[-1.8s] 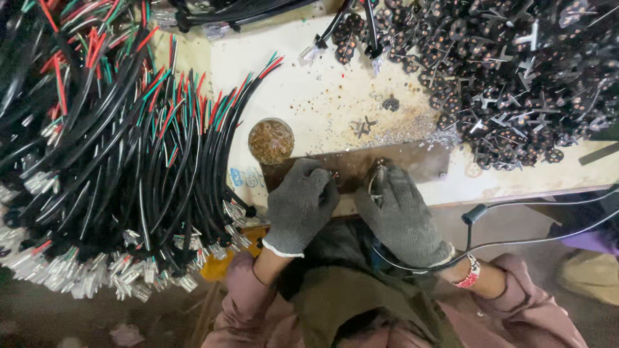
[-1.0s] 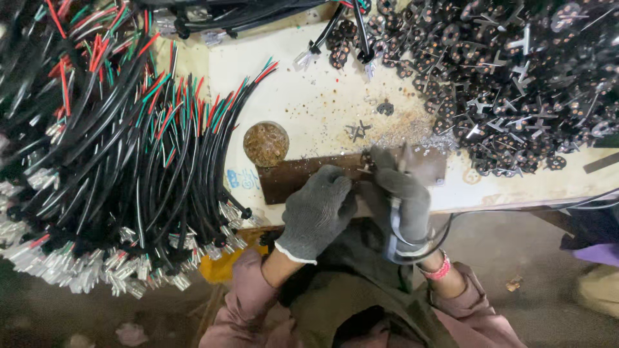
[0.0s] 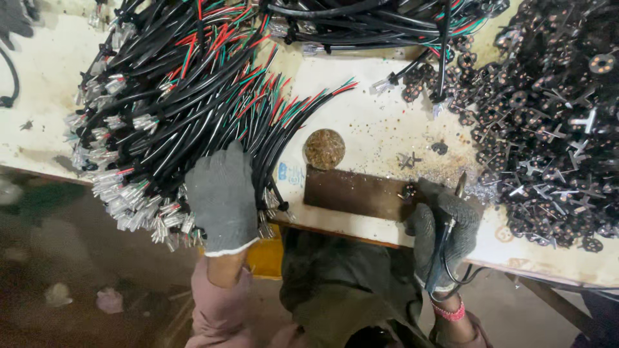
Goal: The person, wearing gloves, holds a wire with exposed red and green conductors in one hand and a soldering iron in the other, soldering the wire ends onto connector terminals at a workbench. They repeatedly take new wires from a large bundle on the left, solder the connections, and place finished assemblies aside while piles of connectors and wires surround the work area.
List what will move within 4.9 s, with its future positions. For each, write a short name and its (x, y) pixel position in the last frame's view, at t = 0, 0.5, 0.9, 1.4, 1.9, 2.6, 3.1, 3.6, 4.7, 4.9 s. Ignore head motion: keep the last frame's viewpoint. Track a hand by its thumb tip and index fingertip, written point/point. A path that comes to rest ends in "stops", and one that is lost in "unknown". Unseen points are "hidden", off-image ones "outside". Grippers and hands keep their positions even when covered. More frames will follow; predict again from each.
blue-handled soldering iron: (446, 232) (441, 234) (445, 274) (424, 263) (423, 251) (416, 262) (428, 254) (437, 236) (427, 259) (426, 260)
black cable with red and green leads: hidden (224, 141) (212, 202) (358, 232) (359, 227) (356, 226) (364, 229) (303, 185) (377, 202) (378, 204)
round black connector with metal terminals: (408, 191) (408, 191) (408, 191) (408, 191) (408, 191) (408, 191) (408, 191) (408, 191) (388, 197) (388, 198)
left hand: (250, 163)/(237, 146) (221, 164)/(210, 157) (257, 234)/(277, 232) (360, 242)/(361, 234) (365, 234)/(366, 225) (365, 231)/(367, 223) (373, 237)/(375, 231) (319, 183)/(313, 181) (386, 207)/(382, 201) (384, 208)/(379, 202)
right hand: (424, 211)/(443, 201) (422, 212)/(437, 202) (410, 240)/(409, 230) (418, 249)/(408, 237) (387, 236)/(395, 222) (378, 242)/(397, 223) (391, 237)/(408, 224) (407, 209)/(436, 205) (419, 250)/(419, 238) (413, 247)/(416, 235)

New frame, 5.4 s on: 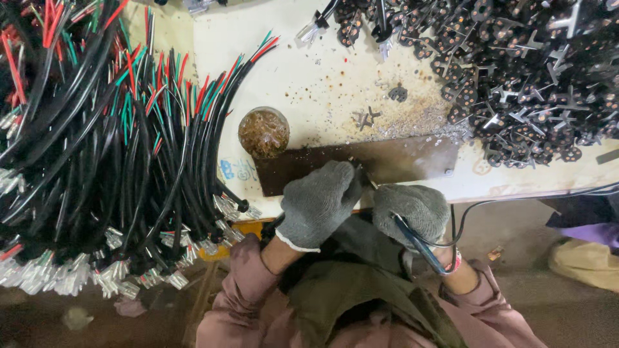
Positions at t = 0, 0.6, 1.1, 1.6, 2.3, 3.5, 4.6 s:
blue-handled soldering iron: (403, 224) (404, 222) (402, 219) (402, 219) (402, 219) (374, 195) (378, 225)
left hand: (355, 181)/(348, 182) (355, 184)/(349, 183) (356, 191)/(351, 173) (356, 188)/(348, 179) (356, 184)/(349, 179) (350, 189)/(338, 182) (340, 179)/(335, 177)
right hand: (382, 217)/(384, 198) (384, 210)/(386, 196) (382, 214)/(384, 198) (380, 213)/(382, 198) (381, 211)/(385, 195) (356, 179)/(361, 165) (360, 218)/(357, 203)

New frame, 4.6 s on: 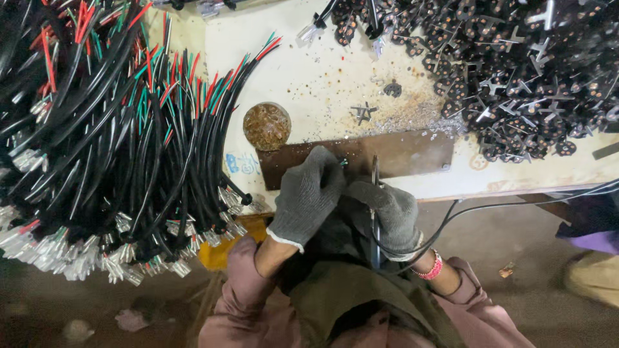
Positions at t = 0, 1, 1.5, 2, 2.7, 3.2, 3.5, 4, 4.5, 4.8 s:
blue-handled soldering iron: (375, 213) (394, 204) (402, 205) (399, 209) (401, 203) (418, 187) (410, 192) (383, 196) (382, 188) (383, 187)
black cable with red and green leads: (335, 171) (329, 185) (335, 186) (325, 190) (336, 187) (228, 144) (263, 191) (335, 180) (336, 179) (337, 167)
round black connector with metal terminals: (345, 161) (341, 161) (346, 166) (334, 163) (345, 166) (211, 114) (268, 162) (347, 161) stops
left hand: (338, 168)/(332, 166) (337, 195)/(338, 183) (340, 194)/(338, 185) (335, 200)/(334, 189) (348, 193)/(349, 192) (232, 135)/(226, 132) (279, 184)/(273, 180) (336, 190)/(336, 179) (341, 183)/(340, 171) (340, 177)/(338, 164)
right hand: (357, 208)/(354, 190) (366, 191)/(386, 177) (362, 191)/(385, 169) (383, 200)/(385, 183) (358, 186)/(391, 172) (388, 170)/(412, 156) (375, 168)/(397, 157) (361, 181)/(361, 171) (352, 183)/(360, 162) (353, 177)/(360, 160)

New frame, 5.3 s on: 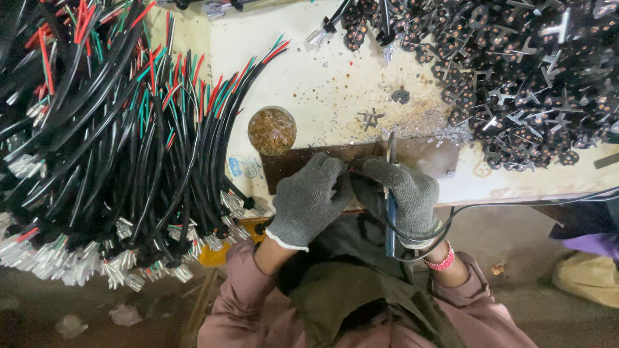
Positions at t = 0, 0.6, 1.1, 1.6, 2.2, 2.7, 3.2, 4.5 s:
blue-handled soldering iron: (391, 197) (398, 219) (395, 216) (399, 216) (392, 213) (398, 211) (396, 213) (411, 189)
black cable with red and green leads: (341, 176) (340, 177) (343, 174) (341, 175) (341, 173) (341, 173) (341, 171) (317, 181)
round black connector with metal terminals: (352, 167) (350, 165) (350, 165) (348, 167) (349, 164) (348, 164) (348, 163) (325, 174)
left hand: (346, 180)/(342, 171) (345, 176)/(339, 172) (348, 175)/(341, 172) (347, 176)/(340, 178) (351, 178)/(341, 173) (348, 180)/(340, 176) (351, 179)/(341, 174) (322, 181)/(316, 181)
right hand: (359, 185)/(369, 166) (376, 205)/(379, 196) (375, 206)/(375, 196) (375, 203)/(376, 189) (374, 203)/(375, 190) (374, 203)/(376, 187) (373, 205)/(375, 193) (384, 170)/(401, 153)

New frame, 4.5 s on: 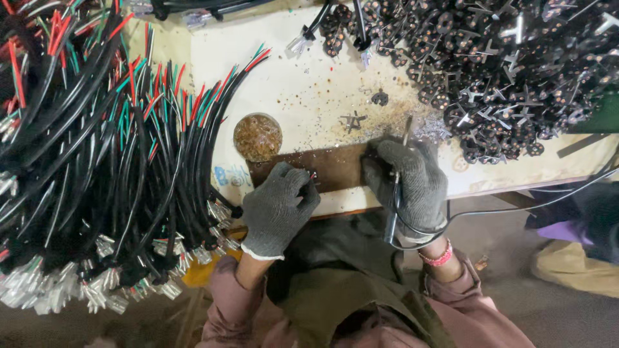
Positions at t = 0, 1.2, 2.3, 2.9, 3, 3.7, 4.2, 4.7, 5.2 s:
blue-handled soldering iron: (398, 184) (376, 196) (406, 207) (465, 230) (434, 224) (442, 211) (405, 216) (395, 223) (405, 219)
black cable with red and green leads: (306, 184) (338, 178) hidden hidden hidden hidden hidden hidden hidden
black cable with red and green leads: hidden hidden outside (314, 196) (330, 207) (327, 203) (337, 208) (334, 207) (336, 217)
left hand: (310, 184)/(305, 183) (337, 203)/(331, 183) outside/(132, 299) (326, 216)/(329, 198) (336, 222)/(342, 200) (339, 209)/(337, 201) (342, 213)/(342, 201) (332, 210)/(335, 201) (346, 226)/(344, 211)
right hand: (370, 168)/(386, 149) (361, 186)/(372, 174) (381, 188)/(390, 175) (432, 212)/(443, 195) (397, 205)/(409, 192) (392, 183)/(394, 184) (355, 207)/(361, 195) (350, 214)/(350, 201) (357, 211)/(363, 203)

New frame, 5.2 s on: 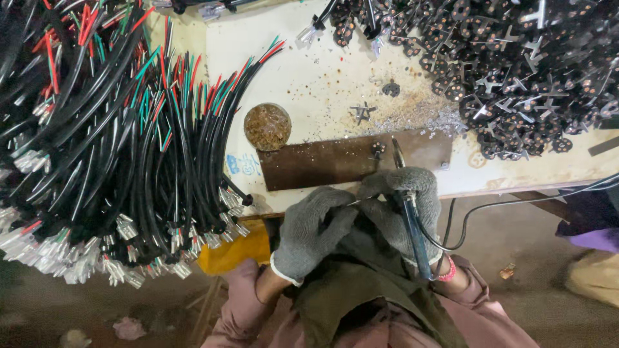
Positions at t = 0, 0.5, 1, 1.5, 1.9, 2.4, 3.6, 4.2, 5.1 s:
blue-handled soldering iron: (410, 211) (411, 206) (409, 190) (409, 213) (398, 215) (397, 215) (395, 219) (387, 217) (390, 215)
black cable with red and green leads: (340, 206) (331, 200) (260, 175) (331, 172) (334, 171) (334, 170) (337, 168) stops
round black connector with metal terminals: (377, 150) (377, 150) (373, 159) (347, 162) stops
left hand: (349, 216)/(348, 201) (334, 199)/(326, 193) (269, 164)/(258, 160) (336, 178)/(332, 169) (338, 177)/(336, 167) (337, 179)/(334, 166) (349, 175)/(340, 165) (344, 173)/(339, 161) (343, 173)/(339, 162)
right hand: (362, 201)/(368, 194) (365, 190)/(383, 182) (369, 168)/(382, 152) (382, 199)/(383, 182) (382, 204)/(381, 195) (378, 204)/(377, 192) (377, 210)/(376, 197) (373, 211)/(371, 197) (375, 205)/(375, 189)

